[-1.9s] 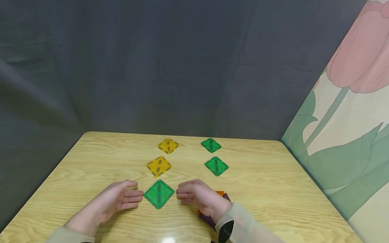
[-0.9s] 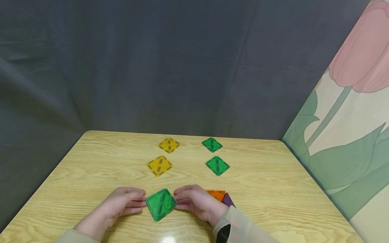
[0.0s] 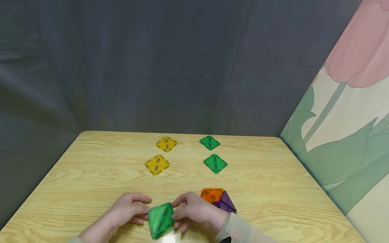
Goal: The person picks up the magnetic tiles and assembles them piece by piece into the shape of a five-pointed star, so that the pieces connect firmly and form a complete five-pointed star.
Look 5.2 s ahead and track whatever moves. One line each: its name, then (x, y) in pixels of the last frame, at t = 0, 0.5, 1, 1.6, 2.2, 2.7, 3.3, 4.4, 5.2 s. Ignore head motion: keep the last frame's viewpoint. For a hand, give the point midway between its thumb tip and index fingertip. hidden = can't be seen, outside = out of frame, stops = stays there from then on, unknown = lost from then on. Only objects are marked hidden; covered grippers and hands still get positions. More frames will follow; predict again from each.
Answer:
green magnetic tile piece: (161, 220) (162, 223) (166, 210) (186, 190) (214, 183) (216, 183) (216, 184) (217, 192) (217, 192)
left hand: (155, 205) (154, 218) (158, 208) (174, 186) (203, 182) (208, 183) (209, 184) (204, 175) (206, 157)
right hand: (175, 212) (178, 221) (181, 212) (202, 184) (225, 179) (228, 182) (228, 183) (234, 172) (236, 160)

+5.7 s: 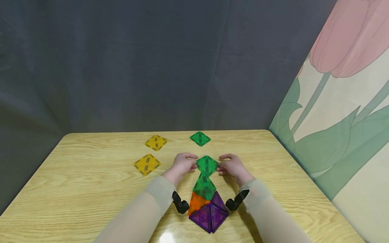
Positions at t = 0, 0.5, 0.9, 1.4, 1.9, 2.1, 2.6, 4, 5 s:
green magnetic tile piece: (207, 165) (207, 159) (204, 158) (189, 172) (187, 192) (187, 197) (191, 201) (191, 201) (194, 202)
left hand: (201, 159) (203, 154) (196, 155) (181, 176) (181, 196) (185, 207) (189, 214) (194, 212) (194, 207)
right hand: (224, 160) (223, 155) (220, 156) (207, 170) (204, 181) (201, 182) (198, 186) (192, 185) (233, 183)

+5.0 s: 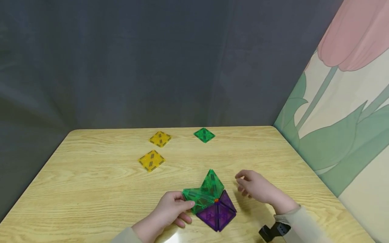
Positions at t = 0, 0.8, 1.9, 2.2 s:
green magnetic tile piece: (212, 184) (195, 178) (192, 175) (192, 175)
green magnetic tile piece: (198, 198) (177, 185) (175, 177) (175, 177)
purple and orange magnetic tile base: (217, 211) (192, 202) (186, 197) (186, 197)
left hand: (199, 203) (171, 191) (136, 154) unknown
right hand: (238, 180) (218, 204) (182, 145) unknown

